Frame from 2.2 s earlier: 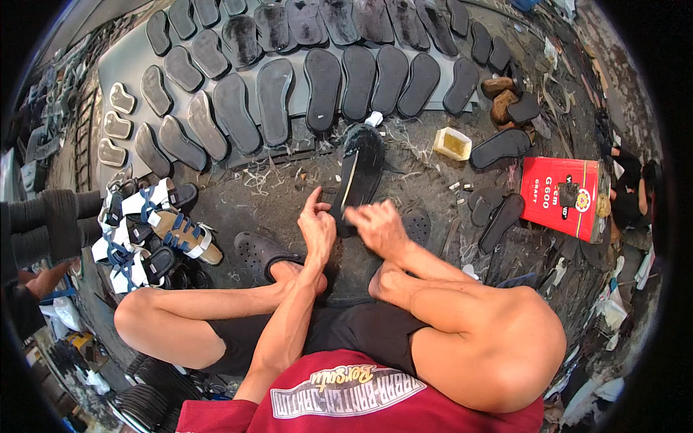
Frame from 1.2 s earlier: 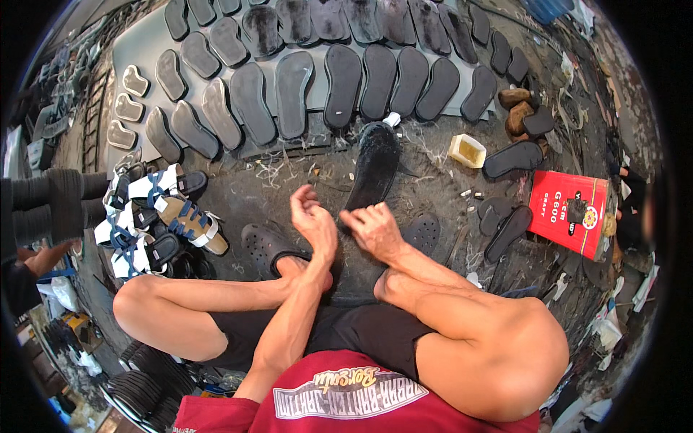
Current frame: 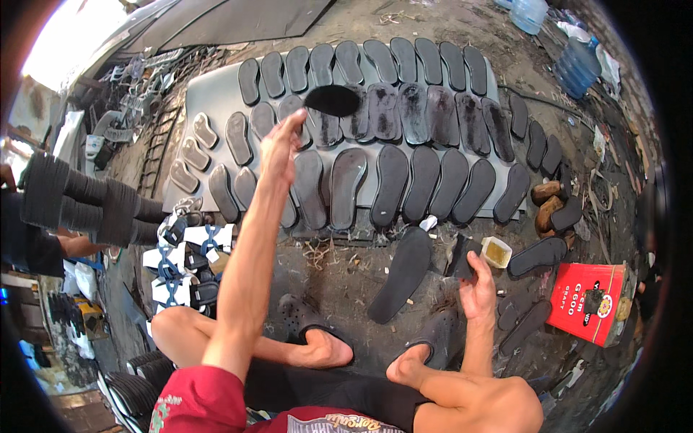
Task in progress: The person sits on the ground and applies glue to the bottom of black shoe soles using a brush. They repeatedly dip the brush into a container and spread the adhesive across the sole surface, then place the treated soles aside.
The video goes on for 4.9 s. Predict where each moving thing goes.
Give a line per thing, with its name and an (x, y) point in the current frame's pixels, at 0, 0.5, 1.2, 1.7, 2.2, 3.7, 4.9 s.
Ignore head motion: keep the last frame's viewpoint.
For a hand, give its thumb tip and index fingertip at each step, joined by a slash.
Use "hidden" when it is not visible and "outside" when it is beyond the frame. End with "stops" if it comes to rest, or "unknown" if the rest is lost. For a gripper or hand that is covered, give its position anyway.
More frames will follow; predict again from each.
black shoe sole: (331, 101) (308, 121) (301, 123) stops
flat black glue spreader: (462, 258) (448, 265) (427, 244) (410, 247) (417, 260) (388, 272) (499, 259)
left hand: (297, 115)/(298, 118) (306, 148)/(278, 144) (389, 317)/(376, 291) (390, 317)/(377, 291) (391, 316)/(376, 290) (392, 310)/(382, 282) (395, 310)/(381, 279)
right hand: (473, 253)/(472, 248) (455, 260)/(450, 248) (427, 245)/(436, 235) (416, 251)/(406, 245) (423, 273)/(418, 260) (399, 264)/(391, 256) (496, 269)/(501, 253)

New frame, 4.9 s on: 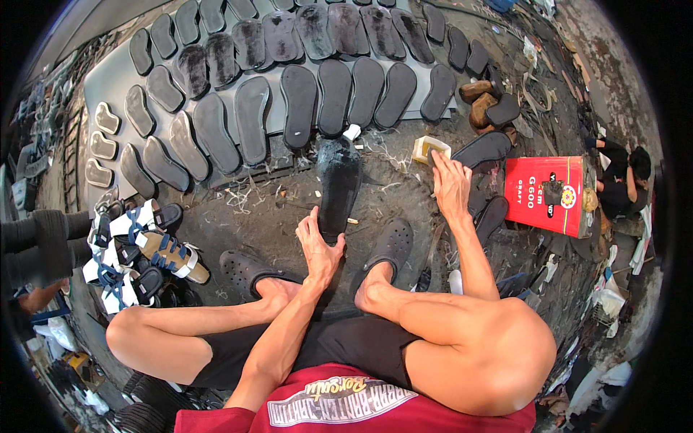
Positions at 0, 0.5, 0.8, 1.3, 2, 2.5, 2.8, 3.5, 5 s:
black shoe sole: (337, 186) (335, 187) (335, 186) (334, 187) (228, 119) (162, 61) (154, 91) (163, 89) (163, 89)
flat black glue spreader: (436, 158) (448, 145) (326, 219) (403, 167) (419, 159) (405, 166) (407, 162) (451, 151) (434, 181)
left hand: (340, 235)/(314, 207) (323, 238)/(309, 211) (265, 233)/(249, 217) (343, 232)/(314, 205) (212, 155)/(218, 160) (154, 81)/(145, 89) (171, 106)/(143, 114) (341, 213)/(307, 181) (336, 216)/(309, 186)
right hand: (436, 168)/(437, 151) (447, 143)/(449, 132) (340, 228)/(332, 214) (405, 166)/(408, 156) (429, 158)/(428, 147) (400, 162)/(397, 155) (419, 159)/(423, 154) (455, 154)/(458, 144) (443, 170)/(436, 173)

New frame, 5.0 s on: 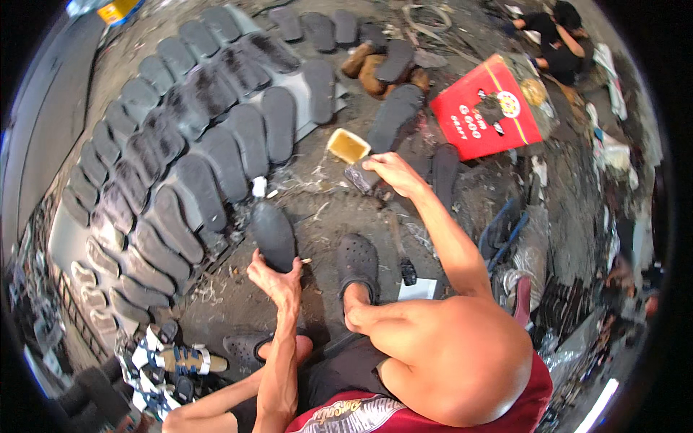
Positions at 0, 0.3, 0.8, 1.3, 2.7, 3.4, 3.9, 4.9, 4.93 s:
black shoe sole: (274, 237) (279, 243) (286, 253) (288, 263) (277, 239) (277, 245) (279, 243) stops
flat black glue spreader: (365, 176) (311, 197) (293, 232) (278, 253) (278, 219) (287, 240) (270, 238) (345, 164) (355, 154)
left hand: (296, 260)/(257, 249) (307, 266)/(265, 255) (317, 272)/(283, 264) (318, 282)/(291, 264) (306, 261)/(282, 252) (304, 285)/(276, 275) (309, 277)/(278, 269) (281, 286)/(257, 276) (289, 282)/(262, 273)
right hand: (365, 162)/(363, 167) (315, 184)/(310, 181) (294, 224)/(295, 210) (287, 243)/(270, 244) (279, 211)/(269, 204) (285, 239)/(286, 232) (275, 228)/(262, 227) (345, 158)/(347, 149) (355, 148)/(360, 138)

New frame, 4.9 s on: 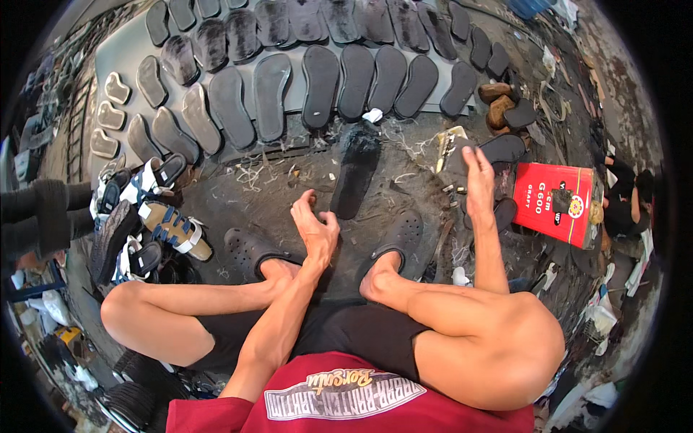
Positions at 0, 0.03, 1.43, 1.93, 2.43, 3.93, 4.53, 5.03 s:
black shoe sole: (355, 171) (355, 171) (358, 170) (314, 111) (159, 29) (153, 75) stops
flat black glue spreader: (456, 155) (466, 154) (465, 164) (479, 166) (493, 174) (482, 185) (486, 189) (489, 206)
small glue-covered stick: hidden hidden hidden hidden hidden (455, 168) (450, 170) (602, 170)
left hand: (325, 211)/(311, 188) (334, 213)/(318, 188) (359, 215)/(334, 189) (290, 138)/(302, 144) (147, 41)/(147, 54) (452, 171)/(444, 168) (447, 174)/(440, 170) (594, 165)/(596, 160)
right hand: (463, 150)/(462, 145) (474, 149)/(475, 145) (465, 167)/(469, 155) (482, 165)/(489, 158) (492, 175)/(499, 169) (473, 187)/(471, 182) (478, 192)/(476, 188) (478, 205)/(474, 202)

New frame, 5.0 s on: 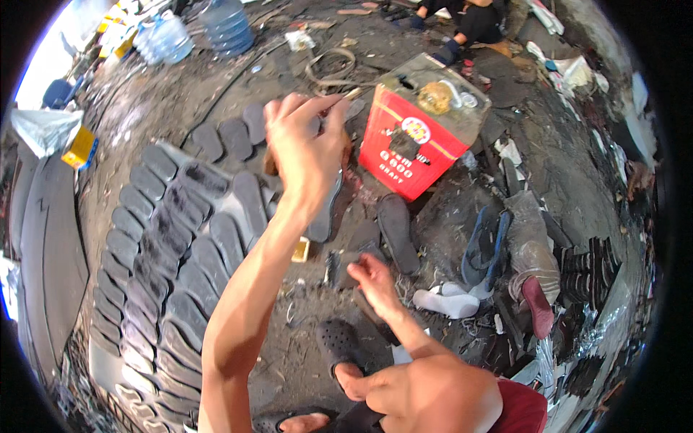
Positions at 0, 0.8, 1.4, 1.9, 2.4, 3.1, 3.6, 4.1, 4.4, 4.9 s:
flat black glue spreader: (345, 270) (324, 265) (304, 250) (300, 258) stops
stack of black soles: outside outside outside outside outside outside outside (209, 401) (215, 401) (217, 408)
left hand: (337, 112)/(334, 104) (406, 201)/(406, 188) (226, 404)/(229, 409) outside outside outside outside (202, 400)/(188, 382) (207, 400)/(195, 383) (205, 422)/(211, 400)
right hand: (350, 265)/(349, 263) (346, 273)/(347, 264) (320, 240)/(323, 233) (328, 223)/(334, 222) (229, 166)/(239, 152) (191, 380)/(184, 376) outside (219, 414)/(200, 376) (218, 406)/(204, 377) (226, 391)/(217, 377)

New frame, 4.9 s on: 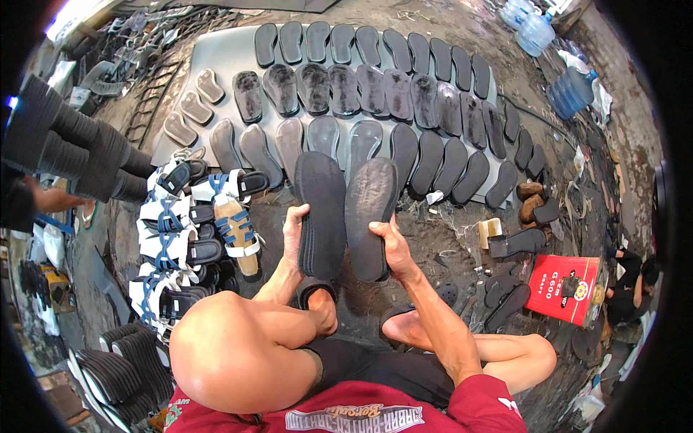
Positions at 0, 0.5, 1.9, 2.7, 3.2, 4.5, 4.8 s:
stack of black soles: (345, 218) (360, 222) (392, 263) (405, 251) (413, 251) stops
left hand: (309, 205)/(344, 205) (321, 215)/(346, 219) (389, 273)/(390, 246) (388, 262)/(385, 238) (415, 254)/(401, 245) (394, 254)/(384, 241) (390, 221)/(373, 224)
right hand: (374, 224)/(370, 204) (378, 221)/(384, 199) (396, 275)/(398, 245) (425, 262)/(426, 237) (440, 231)/(453, 211) (486, 313)/(488, 309) (444, 333)/(446, 331)

